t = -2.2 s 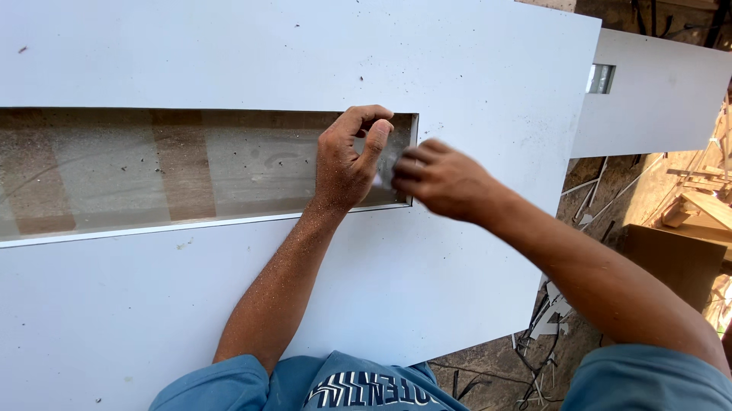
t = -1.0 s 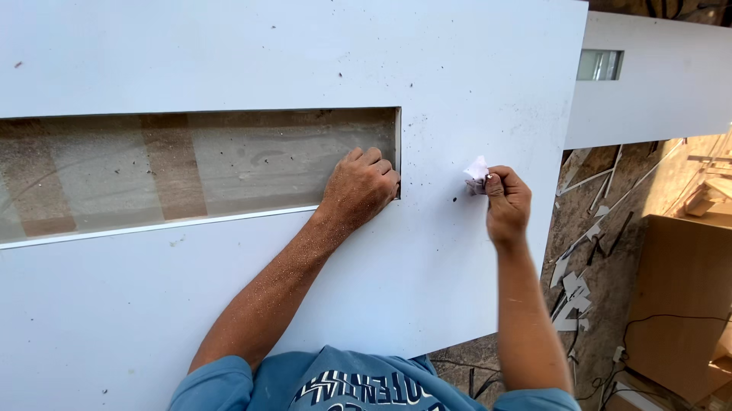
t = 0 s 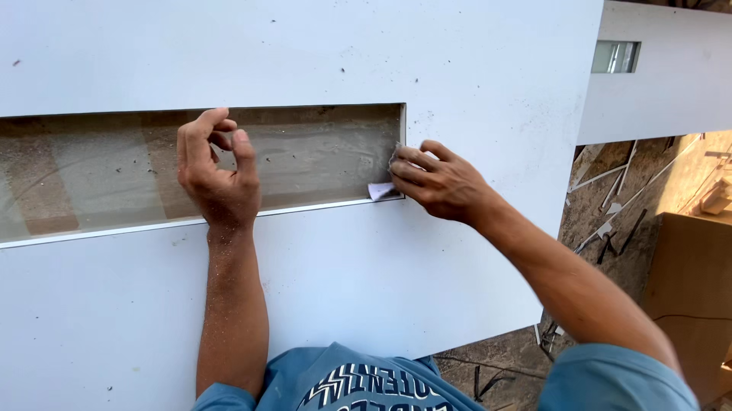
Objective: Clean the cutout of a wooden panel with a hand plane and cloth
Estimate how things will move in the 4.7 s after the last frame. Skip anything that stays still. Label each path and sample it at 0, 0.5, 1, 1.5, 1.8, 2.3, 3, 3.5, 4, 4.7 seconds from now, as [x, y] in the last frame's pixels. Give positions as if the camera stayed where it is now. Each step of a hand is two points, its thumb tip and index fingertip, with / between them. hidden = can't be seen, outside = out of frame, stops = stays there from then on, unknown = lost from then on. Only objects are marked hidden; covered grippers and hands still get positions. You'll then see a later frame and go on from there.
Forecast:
small pale purple cloth: [384, 186] [386, 193] [385, 185] [388, 178] [386, 191] [387, 180] [411, 127] [386, 120] [386, 123] [383, 126]
left hand: [238, 131]/[228, 113] [243, 131]/[236, 116] [242, 133]/[239, 118] [247, 135]/[245, 121] [257, 131]/[252, 117] [264, 130]/[260, 117] [269, 133]/[266, 120] [273, 133]/[273, 123] stops
right hand: [399, 180]/[398, 180] [402, 187]/[402, 189] [406, 176]/[401, 180] [408, 154]/[406, 162] [406, 180]/[398, 187] [410, 170]/[404, 171] [440, 116]/[437, 112] [404, 119]/[398, 115] [407, 121]/[408, 119] [401, 127]/[409, 124]

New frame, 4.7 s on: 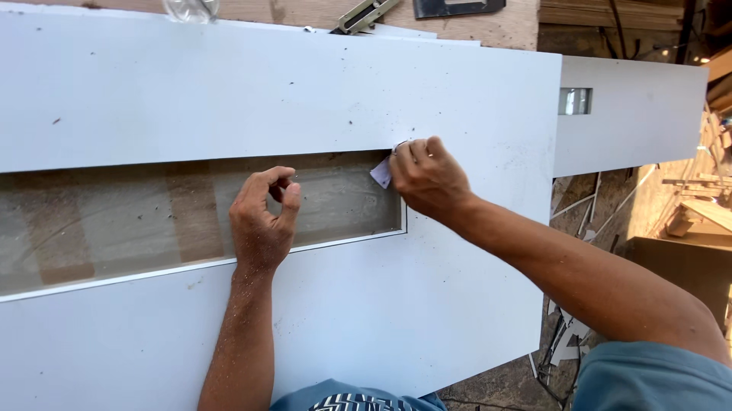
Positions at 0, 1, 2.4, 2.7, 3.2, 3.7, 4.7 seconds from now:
small pale purple cloth: [384, 170] [386, 173] [385, 163] [387, 168] [421, 175] [394, 209] [398, 225]
right hand: [400, 171]/[408, 167] [401, 172]/[403, 163] [396, 177]/[402, 173] [402, 171]/[404, 164] [425, 181]/[424, 177] [403, 206]/[405, 205] [409, 219]/[408, 218]

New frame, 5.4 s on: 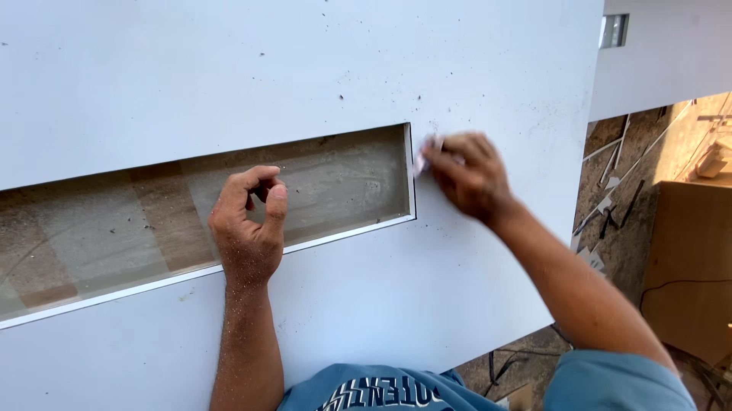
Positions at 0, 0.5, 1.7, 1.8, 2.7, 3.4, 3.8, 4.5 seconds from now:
small pale purple cloth: [426, 156] [399, 140] [396, 142] [391, 134] [388, 153] [395, 149] [394, 150] [393, 167]
left hand: [279, 183]/[278, 172] [280, 187]/[278, 172] [302, 189]/[298, 173] [302, 189]/[295, 172] [306, 185]/[299, 169] [310, 186]/[302, 172] stops
right hand: [429, 164]/[423, 154] [395, 165]/[397, 140] [406, 158]/[419, 154] [405, 154]/[416, 153] [408, 148]/[410, 136] [411, 158]/[404, 135] [417, 162]/[406, 131] [411, 164]/[414, 145]

